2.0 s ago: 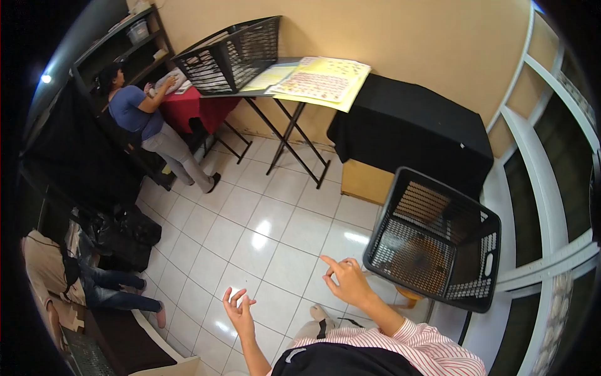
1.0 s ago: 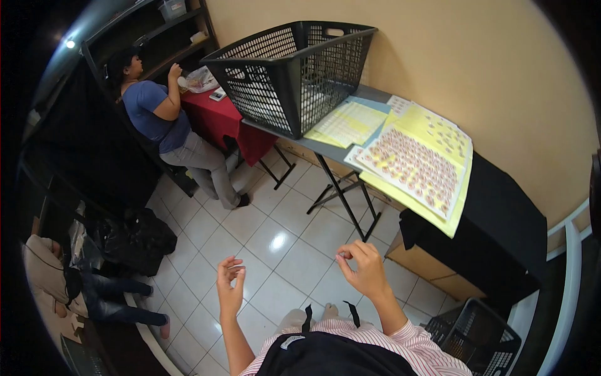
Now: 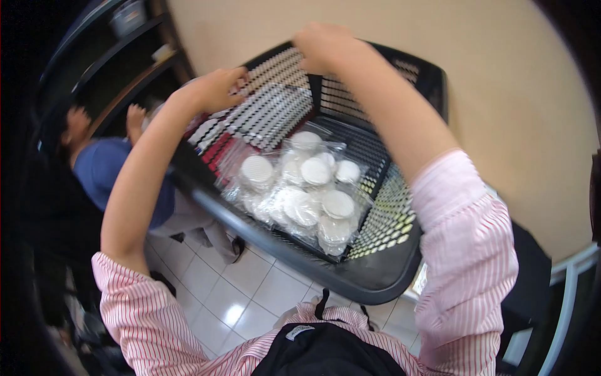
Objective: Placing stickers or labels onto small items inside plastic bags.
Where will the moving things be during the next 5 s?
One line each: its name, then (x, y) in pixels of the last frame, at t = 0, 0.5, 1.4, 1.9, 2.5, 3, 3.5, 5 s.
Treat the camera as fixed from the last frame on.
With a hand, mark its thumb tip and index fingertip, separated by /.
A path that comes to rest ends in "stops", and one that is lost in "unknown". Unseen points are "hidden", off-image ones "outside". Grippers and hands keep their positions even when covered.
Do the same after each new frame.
clear zip bag with round white pads: hidden hidden hidden (289, 86) (531, 186) (509, 257) (486, 276) (471, 269)
left hand: (237, 96)/(242, 80) (214, 173)/(250, 144) (229, 126)/(243, 105) (242, 43)/(243, 29) (576, 145)/(570, 127) (518, 228)/(515, 207) (489, 260)/(491, 251) (469, 262)/(469, 259)
right hand: (308, 61)/(306, 51) (326, 88)/(324, 75) (378, 95)/(385, 85) (348, 80)/(354, 68) (564, 148)/(543, 128) (531, 237)/(527, 228) (498, 263)/(498, 257) (477, 266)/(482, 261)

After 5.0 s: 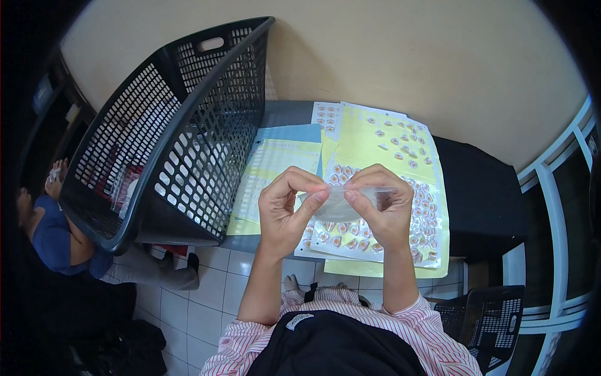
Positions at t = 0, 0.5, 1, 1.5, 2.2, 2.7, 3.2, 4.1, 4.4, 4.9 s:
clear zip bag with round white pads: (336, 204) (315, 208) (304, 201) (314, 205) (314, 203) (287, 236) (264, 258) (263, 248) (278, 240) (316, 201)
small white rectangular label: hidden hidden hidden hidden hidden hidden hidden hidden (286, 172) (302, 184)
left hand: (327, 195)/(322, 191) (313, 194)/(309, 191) (294, 190)/(289, 185) (309, 183)/(305, 183) (287, 188)/(285, 194) (276, 243)/(274, 227) (253, 252)/(256, 253) (249, 228)/(253, 230) (264, 227)/(270, 223) (315, 201)/(310, 174)
right hand: (347, 197)/(351, 188) (325, 197)/(325, 185) (318, 187)/(322, 185) (321, 184)/(326, 183) (349, 191)/(354, 190) (312, 228)/(329, 225) (275, 194)/(283, 179) (275, 195)/(280, 181) (289, 175)/(290, 172) (312, 186)/(312, 183)

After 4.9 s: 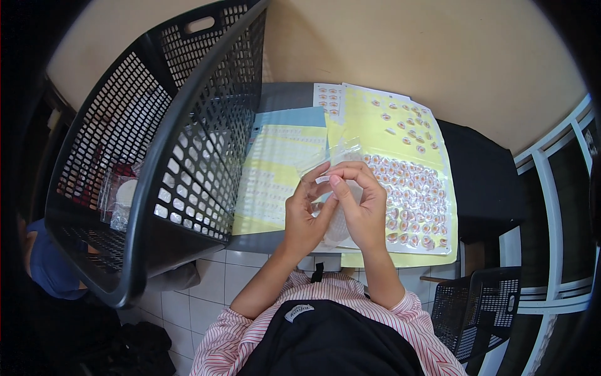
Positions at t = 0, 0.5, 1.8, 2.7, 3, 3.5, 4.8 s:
clear zip bag with round white pads: (336, 196) (375, 192) (372, 193) (274, 215) (273, 217) (292, 205) (376, 159)
small white rectangular label: (322, 179) (359, 176) (354, 183) hidden hidden hidden (337, 154)
pink and orange logo sticker: (435, 146) (435, 146) (435, 146) (436, 156) (414, 150) (418, 145) (386, 168)
left hand: (333, 194)/(325, 165) (364, 186)/(364, 166) (361, 194)/(360, 168) (262, 200)/(271, 193) (260, 198)/(270, 192) (270, 196)/(276, 186) (348, 160)/(353, 132)
right hand: (333, 181)/(332, 177) (370, 177)/(370, 172) (361, 181)/(375, 174) (431, 157)/(432, 155) (414, 150)/(418, 153) (420, 146)/(419, 149) (382, 172)/(389, 177)

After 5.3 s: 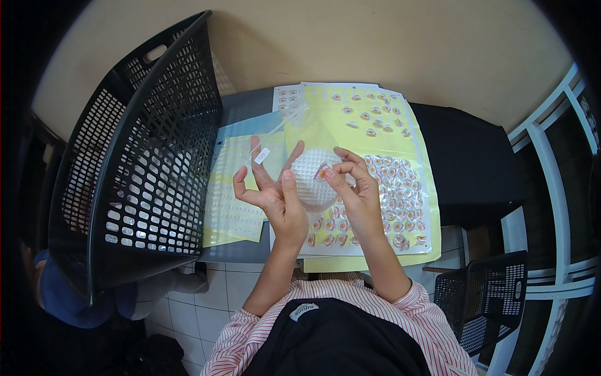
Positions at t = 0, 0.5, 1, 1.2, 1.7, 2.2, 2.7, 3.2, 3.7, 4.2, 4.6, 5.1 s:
clear zip bag with round white pads: (305, 167) (305, 167) (310, 163) (310, 162) (311, 161) (316, 163) (318, 167) (321, 169) (310, 163) (312, 156) (286, 150) (319, 147)
small white rectangular label: (262, 155) (260, 156) (266, 153) (266, 153) hidden hidden hidden hidden (269, 177) (282, 165) (242, 148) hidden
pink and orange logo sticker: (323, 173) (324, 171) (326, 168) (325, 168) (326, 171) (320, 192) (341, 210) (341, 201) (324, 176) (330, 177) (351, 171) (362, 164)
white sticker backing scrap: hidden hidden hidden hidden hidden hidden hidden hidden hidden (324, 182) (290, 156) (307, 174)
left hand: (285, 172)/(252, 157) (305, 177)/(309, 169) (314, 173)/(315, 168) (313, 172)/(314, 167) (312, 170)/(311, 171) (307, 173)/(308, 173) (316, 196)/(314, 185) (329, 204)/(322, 200) (316, 182)/(310, 184) (319, 175)/(317, 174) (284, 157)/(288, 159) (336, 180)/(309, 167)
right hand: (327, 174)/(329, 174) (327, 173)/(327, 173) (330, 171)/(332, 171) (330, 171)/(331, 171) (329, 174)/(332, 171) (334, 190)/(337, 188) (345, 204)/(353, 205) (338, 198)/(347, 191) (330, 197)/(341, 183) (336, 186)/(340, 181) (353, 179)/(359, 179) (366, 172)/(383, 145)

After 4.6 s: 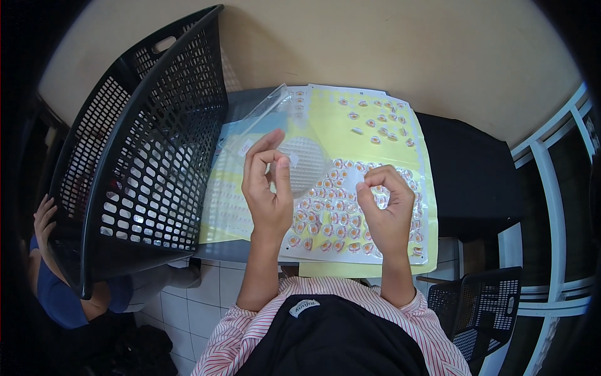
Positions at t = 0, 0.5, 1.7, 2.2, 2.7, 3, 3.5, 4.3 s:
clear zip bag with round white pads: (289, 153) (324, 151) (333, 151) (345, 157) (431, 174) (463, 155) (431, 109) (428, 108)
pink and orange logo sticker: (354, 180) (367, 170) (354, 162) (359, 168) (412, 129) (424, 120) (433, 113) (429, 111)
white sticker backing scrap: (293, 160) (309, 179) hidden (301, 175) (355, 154) hidden hidden (295, 125)
left hand: (287, 160)/(290, 162) (338, 186)/(311, 172) (347, 181)/(315, 183) (349, 186)/(310, 172) (369, 185)/(352, 157) (335, 136)/(329, 137) (321, 142)/(315, 142) (319, 142)/(324, 141)
right hand: (355, 187)/(361, 187) (368, 181)/(388, 155) (349, 182)/(371, 158) (335, 216)/(359, 169) (422, 185)/(444, 165) (460, 160)/(466, 159) (430, 117)/(430, 112) (456, 118)/(463, 117)

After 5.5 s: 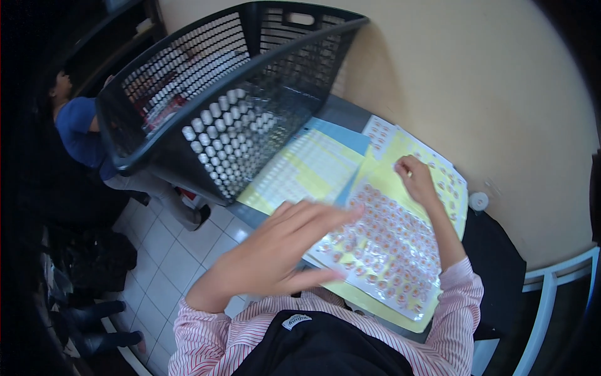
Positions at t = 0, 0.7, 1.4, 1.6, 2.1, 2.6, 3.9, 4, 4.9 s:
clear zip bag with round white pads: hidden (177, 148) (179, 144) (186, 95) outside (433, 90) (409, 190) stops
left hand: (349, 266)/(352, 215) (176, 70)/(178, 60) (173, 131)/(178, 129) (194, 93)/(199, 96) outside (462, 11)/outside (401, 177)/(400, 172) (399, 176)/(399, 172) (388, 172)/(386, 172)
right hand: (398, 167)/(399, 167) (405, 179)/(406, 180) (403, 188)/(402, 190) (406, 183)/(406, 188) (390, 58)/(408, 41) (445, 54)/(429, 49) (409, 178)/(413, 173) (408, 177)/(412, 172) (409, 189)/(415, 184)

